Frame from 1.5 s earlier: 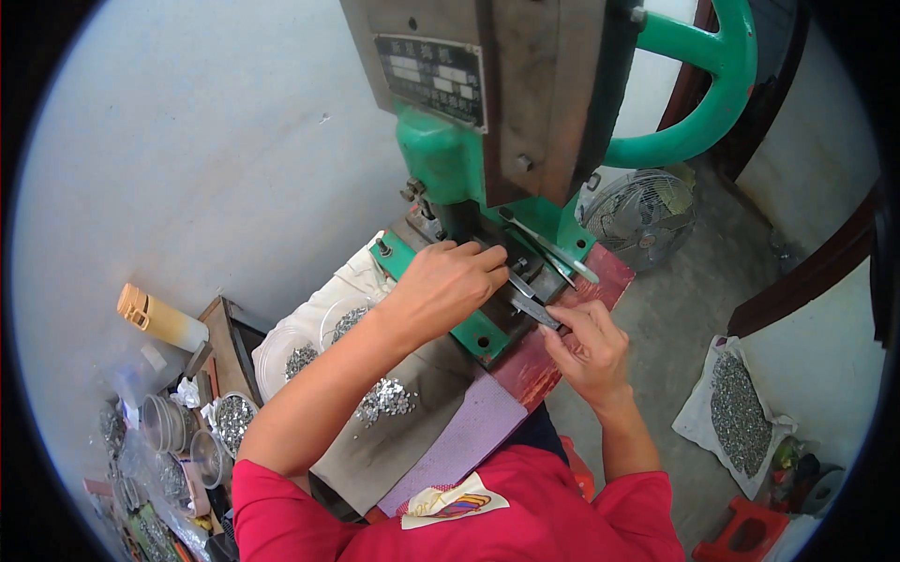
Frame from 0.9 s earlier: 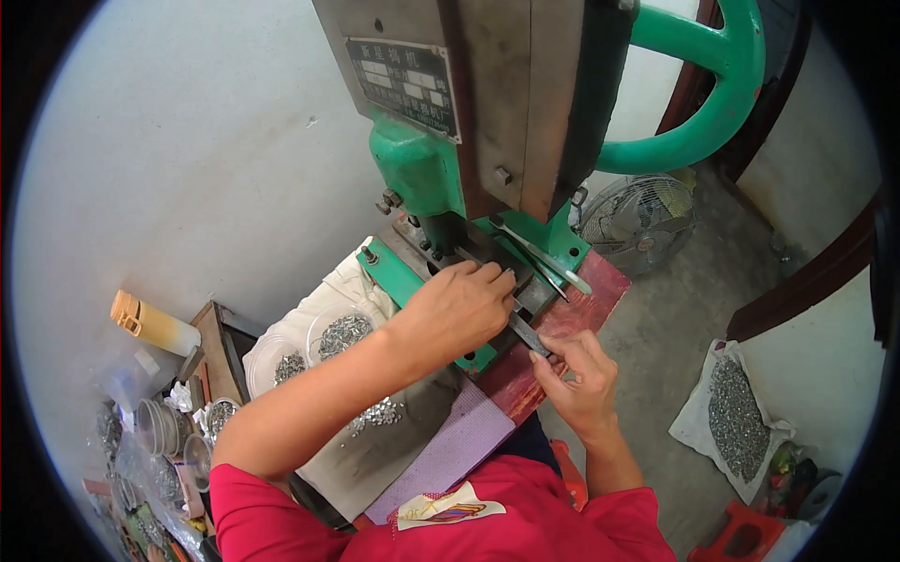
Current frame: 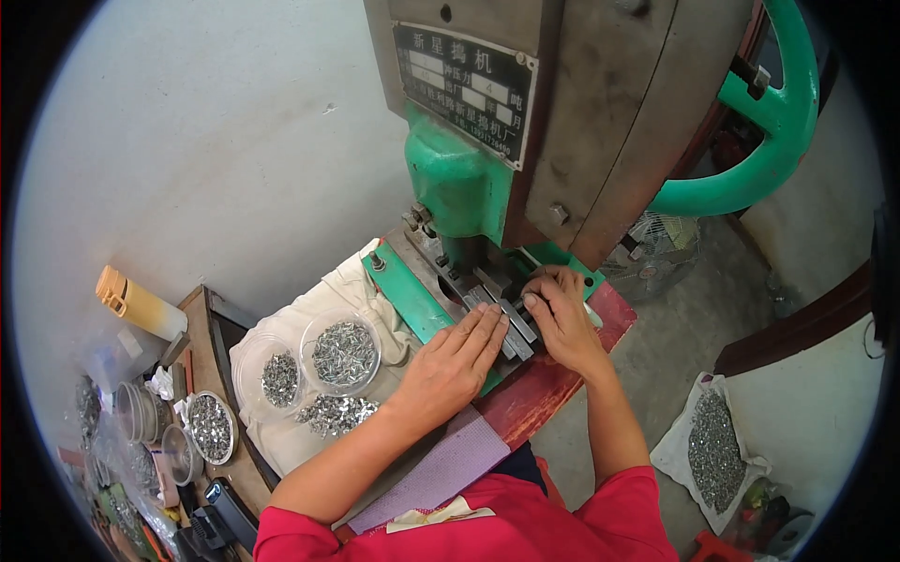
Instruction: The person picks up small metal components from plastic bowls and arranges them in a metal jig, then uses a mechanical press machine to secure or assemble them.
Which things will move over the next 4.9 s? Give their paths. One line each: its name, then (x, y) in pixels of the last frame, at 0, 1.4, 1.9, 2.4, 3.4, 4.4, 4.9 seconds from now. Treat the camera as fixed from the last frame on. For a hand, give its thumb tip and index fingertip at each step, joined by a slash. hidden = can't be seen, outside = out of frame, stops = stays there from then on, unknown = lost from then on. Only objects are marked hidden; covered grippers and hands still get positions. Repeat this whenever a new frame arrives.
grooved metal jig bar: (495, 325) (498, 321) (488, 305) (491, 304) (497, 297) (498, 324) (492, 324)
flat dark metal cover strip: (501, 320) (504, 316) (492, 300) (495, 298) (500, 291) (504, 320) (499, 321)
green press handwheel: (731, 112) (744, 83) (797, 146) (802, 153) (804, 160) (760, 128) (724, 108)
left hand: (480, 360)/(502, 318) (512, 362)/(465, 294) (493, 317)/(444, 257) (495, 309)/(446, 251) (506, 302)/(455, 241) (504, 364)/(464, 297) (499, 365)/(462, 290)
right hand: (526, 298)/(526, 293) (793, 101)/(785, 109) unknown

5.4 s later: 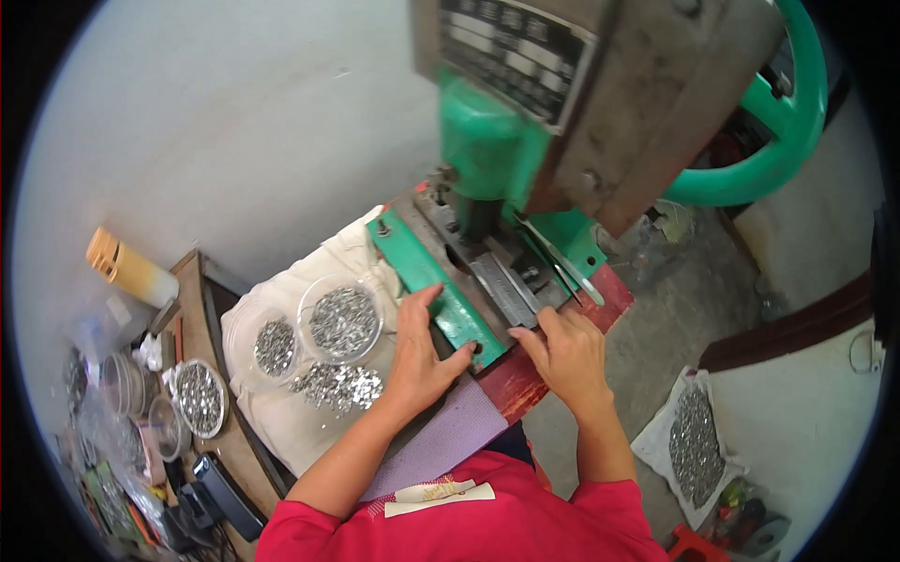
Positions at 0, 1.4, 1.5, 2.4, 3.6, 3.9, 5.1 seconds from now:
grooved metal jig bar: (501, 292) (254, 309) (256, 310) (385, 454) stops
flat dark metal cover strip: (508, 289) (301, 338) (311, 348) (434, 411) stops
left hand: (472, 350)/(442, 289) (257, 333)/(255, 318) (259, 337)/(258, 322) (377, 470)/(361, 455) (351, 433)/(342, 431) (353, 436)/(344, 432) (349, 447)/(342, 443)
right hand: (515, 333)/(545, 332) (334, 319)/(334, 306) (347, 327)/(347, 313) (460, 401)/(456, 394) (367, 424)/(364, 418) (376, 428)/(372, 423) (381, 436)/(369, 430)

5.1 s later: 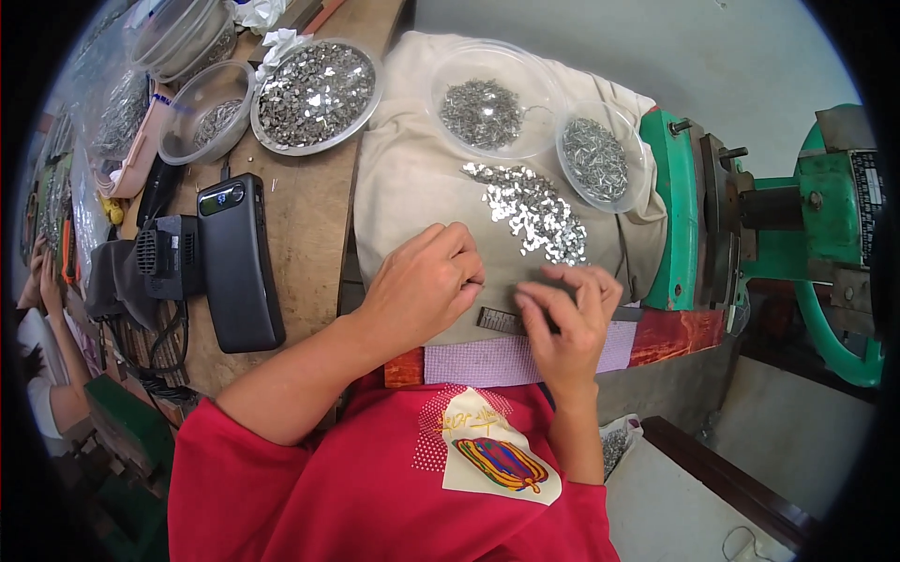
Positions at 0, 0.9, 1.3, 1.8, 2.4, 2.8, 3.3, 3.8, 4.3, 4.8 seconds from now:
left hand: (471, 290)/(469, 281) (480, 330)/(478, 321) (478, 334)/(480, 323) (486, 342)/(490, 315) (494, 342)/(498, 326) (486, 345)/(494, 313) (498, 344)/(503, 322) (492, 333)/(497, 320) (485, 345)/(491, 317) (486, 347)/(498, 312)
right hand: (524, 301)/(528, 288) (531, 255)/(533, 247) (519, 340)/(525, 331) (538, 267)/(541, 253) (545, 277)/(549, 263) (535, 287)/(541, 273) (534, 332)/(543, 325) (536, 267)/(541, 253) (531, 325)/(540, 313) (540, 288)/(546, 252)

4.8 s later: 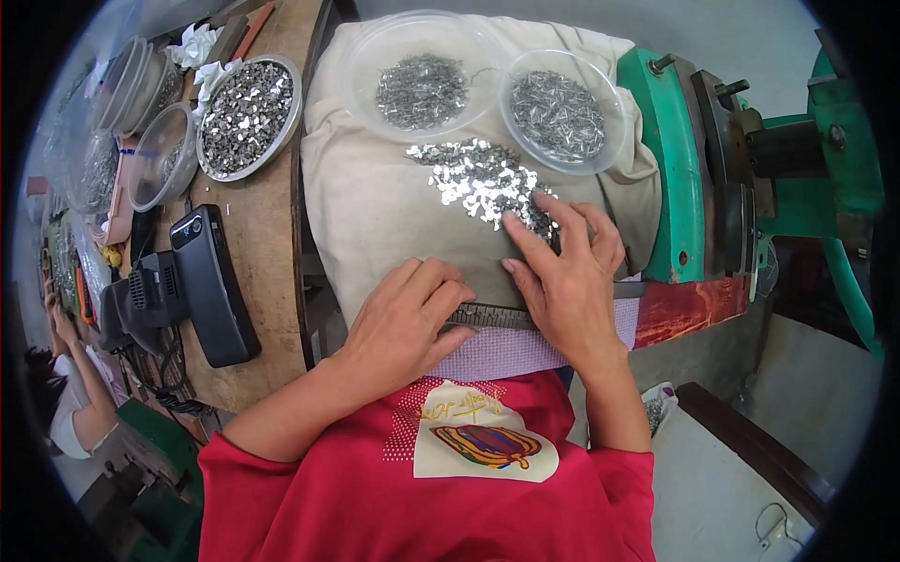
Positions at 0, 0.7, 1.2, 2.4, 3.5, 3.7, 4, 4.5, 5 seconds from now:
left hand: (462, 337)/(466, 299) (458, 252)/(463, 237) (471, 336)/(475, 308) (471, 332)/(472, 320) (451, 333)/(455, 321) (452, 331)/(455, 322) (462, 335)/(465, 317) (484, 332)/(487, 319) (474, 342)/(481, 317)
right hand: (517, 267)/(515, 227) (503, 252)/(510, 238) (519, 325)/(521, 315) (522, 297)/(525, 286) (492, 329)/(498, 320) (516, 281)/(522, 269) (513, 250)/(527, 240) (526, 314)/(534, 307) (517, 250)/(516, 235)

